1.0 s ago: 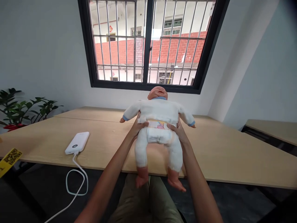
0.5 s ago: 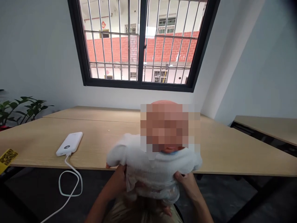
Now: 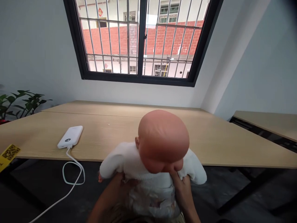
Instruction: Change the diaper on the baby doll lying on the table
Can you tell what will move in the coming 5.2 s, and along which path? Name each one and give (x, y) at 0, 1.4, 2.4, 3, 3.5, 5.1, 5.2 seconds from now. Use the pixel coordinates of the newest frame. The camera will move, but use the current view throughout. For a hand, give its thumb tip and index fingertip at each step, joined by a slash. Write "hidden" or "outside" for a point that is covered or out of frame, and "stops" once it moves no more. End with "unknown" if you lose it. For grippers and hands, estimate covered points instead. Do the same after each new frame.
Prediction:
baby doll in white outfit: (152, 175) (169, 176) (167, 163) (162, 176) (163, 177) (147, 161) (145, 159)
white disposable diaper: (151, 201) (148, 199) (146, 187) (151, 210) (152, 217) (137, 198) (137, 198)
right hand: (168, 167)/(167, 161) (193, 178)/(194, 176) (192, 175)/(197, 167) (190, 178)/(188, 172) (193, 176)/(190, 169) unknown

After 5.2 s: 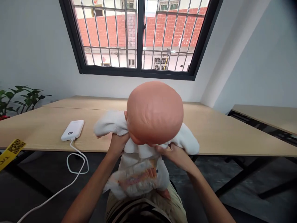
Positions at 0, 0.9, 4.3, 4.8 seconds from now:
baby doll in white outfit: (145, 149) (144, 139) (146, 112) (146, 113)
white disposable diaper: (137, 180) (135, 179) (134, 169) (134, 169)
left hand: (136, 129)/(132, 121) (133, 118)/(127, 112) (142, 116)/(136, 113) (138, 109)/(134, 108)
right hand: (157, 149)/(160, 141) (167, 155)/(167, 151) unknown

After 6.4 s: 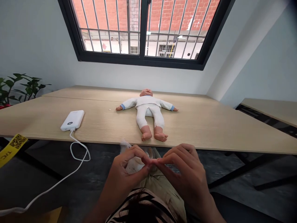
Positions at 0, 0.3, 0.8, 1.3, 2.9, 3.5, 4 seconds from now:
white disposable diaper: (134, 164) (134, 164) (134, 164) (134, 164) (134, 164) (136, 162) (141, 161)
left hand: (151, 163)/(149, 166) (151, 163)/(148, 167) (153, 166)/(147, 169) (152, 166)/(145, 170) (147, 172)/(140, 183) (129, 156)/(125, 153) unknown
right hand: (157, 159)/(162, 166) (160, 161)/(158, 166) (158, 161)/(161, 169) (150, 166)/(161, 170) (148, 182)/(152, 174) (156, 172)/(156, 173) (156, 157)/(154, 156)

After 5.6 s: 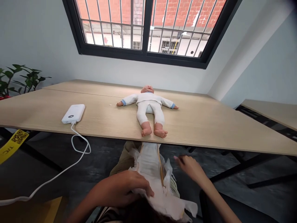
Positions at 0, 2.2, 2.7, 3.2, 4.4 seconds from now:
white disposable diaper: (155, 180) (187, 152) (163, 138) (146, 128) (147, 123)
left hand: (137, 194)/(155, 203) (148, 101)/(156, 108) (153, 69)/(158, 78) (145, 106)/(153, 114) (128, 115)/(129, 114)
right hand: (175, 157)/(178, 166) (193, 129)/(192, 132) unknown

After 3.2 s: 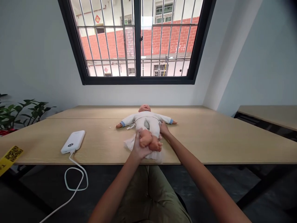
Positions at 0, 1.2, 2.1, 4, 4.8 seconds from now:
white disposable diaper: (146, 149) (147, 143) (146, 144) (151, 128) (151, 128)
left hand: (142, 127)/(151, 134) (126, 138)/(127, 136) (136, 146)/(131, 129) (164, 130)/(167, 126) (162, 125)/(162, 126)
right hand: (155, 121)/(156, 120) (161, 141)/(163, 133) (149, 160)/(149, 148) (163, 123)/(169, 126) (160, 118)/(161, 121)

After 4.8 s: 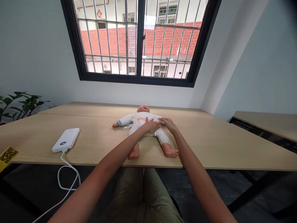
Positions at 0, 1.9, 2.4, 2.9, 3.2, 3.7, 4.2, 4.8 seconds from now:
left hand: (160, 126)/(160, 127) (138, 117)/(139, 118) (132, 121)/(131, 120) (131, 123)/(127, 123) (136, 121)/(131, 122) (141, 118)/(141, 120) (141, 122)/(141, 119) (140, 122)/(142, 120)

